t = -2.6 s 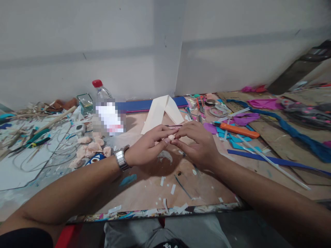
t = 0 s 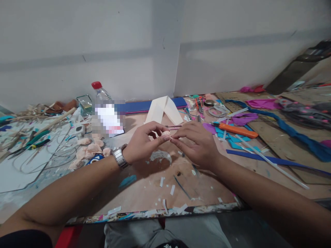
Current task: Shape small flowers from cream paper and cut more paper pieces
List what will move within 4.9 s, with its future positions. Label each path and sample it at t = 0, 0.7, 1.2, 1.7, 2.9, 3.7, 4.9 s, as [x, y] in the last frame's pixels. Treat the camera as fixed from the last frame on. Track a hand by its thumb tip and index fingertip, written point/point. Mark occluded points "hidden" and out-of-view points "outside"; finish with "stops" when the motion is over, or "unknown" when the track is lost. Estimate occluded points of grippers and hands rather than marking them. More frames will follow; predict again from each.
left hand: [171, 136]/[169, 134] [173, 139]/[175, 137] [169, 135]/[169, 137] [171, 137]/[171, 141] [170, 133]/[164, 141] [169, 133]/[163, 139] [173, 145]/[168, 131]
right hand: [172, 139]/[172, 139] [170, 142]/[174, 142] [170, 140]/[170, 140] [171, 140]/[166, 135] [172, 141]/[172, 136] [173, 139]/[173, 131] [170, 143]/[165, 140]

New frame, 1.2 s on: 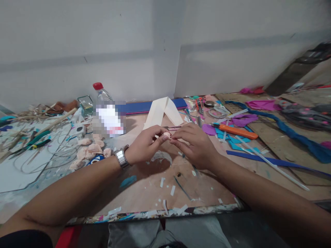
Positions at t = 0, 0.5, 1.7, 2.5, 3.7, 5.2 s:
left hand: [170, 135]/[170, 138] [171, 138]/[172, 141] [170, 133]/[164, 142] [170, 134]/[164, 140] [173, 146]/[168, 132] [170, 141]/[167, 134]
right hand: [170, 141]/[170, 141] [171, 141]/[167, 136] [172, 142]/[172, 137] [173, 139]/[173, 132] [170, 144]/[166, 141] [171, 141]/[168, 141]

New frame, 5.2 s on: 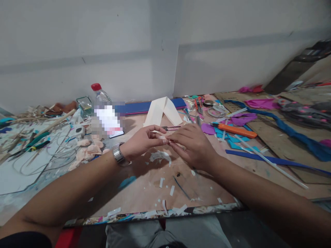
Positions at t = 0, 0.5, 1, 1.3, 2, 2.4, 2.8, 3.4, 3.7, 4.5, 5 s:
left hand: [169, 141]/[166, 134] [170, 143]/[168, 138] [171, 141]/[169, 140] [172, 145]/[168, 140] [171, 141]/[172, 136] [171, 141]/[171, 137] [170, 142]/[171, 137] [171, 140]/[171, 138] [171, 141]/[171, 139] stops
right hand: [170, 141]/[167, 141] [171, 142]/[164, 140] [170, 141]/[166, 141] [169, 146]/[161, 143] [169, 141]/[168, 137] [169, 143]/[168, 139] [170, 141]/[167, 139] [170, 141]/[175, 142] stops

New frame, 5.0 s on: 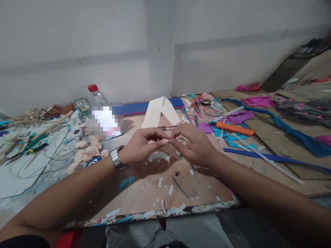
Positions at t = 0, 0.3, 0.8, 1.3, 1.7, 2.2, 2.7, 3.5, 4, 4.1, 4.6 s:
left hand: [169, 142]/[170, 140] [169, 141]/[171, 132] [168, 140]/[171, 129] [168, 140]/[177, 127] [169, 143]/[178, 125] [170, 143]/[171, 134] [165, 137]/[164, 135] [168, 138]/[168, 134] [167, 137]/[169, 134] [167, 138]/[170, 134] [169, 140]/[166, 135]

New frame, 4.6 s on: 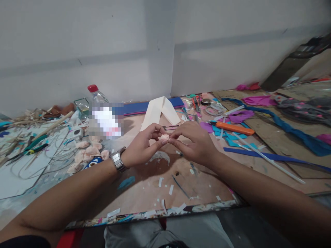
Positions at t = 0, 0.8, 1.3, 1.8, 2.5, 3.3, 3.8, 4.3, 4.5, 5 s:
small cream paper flower: [165, 138] [166, 138] [166, 136] [166, 138] [165, 135] [166, 138] [166, 143] [167, 136] [168, 135] [170, 133]
left hand: [169, 140]/[166, 135] [169, 139]/[170, 134] [168, 137]/[171, 133] [169, 139]/[171, 135] [167, 136]/[167, 131] [167, 140]/[170, 124] [168, 145]/[170, 121] [167, 132]/[160, 138] [166, 131]/[161, 138] [168, 136]/[163, 140]
right hand: [167, 140]/[172, 141] [166, 143]/[172, 140] [168, 139]/[171, 139] [167, 141]/[172, 139] [168, 141]/[171, 138] [166, 144]/[170, 136] [167, 148]/[161, 140] [170, 142]/[170, 134] [171, 141]/[170, 133] [173, 138]/[173, 130]

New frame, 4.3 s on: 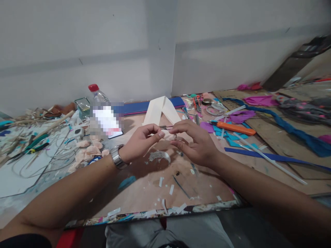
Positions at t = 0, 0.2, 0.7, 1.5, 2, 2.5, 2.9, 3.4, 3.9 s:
left hand: [168, 132]/[161, 138] [167, 131]/[162, 138] [169, 135]/[163, 139] [172, 144]/[171, 135] [170, 141]/[171, 137] [166, 134]/[170, 131] [169, 139]/[171, 131] [170, 141]/[171, 131] [166, 134]/[167, 129]
right hand: [171, 142]/[171, 134] [172, 141]/[171, 132] [174, 138]/[174, 129] [167, 147]/[172, 139] [168, 148]/[173, 137] [171, 140]/[174, 137] [172, 140]/[173, 139] [170, 140]/[174, 140] [171, 140]/[171, 136]

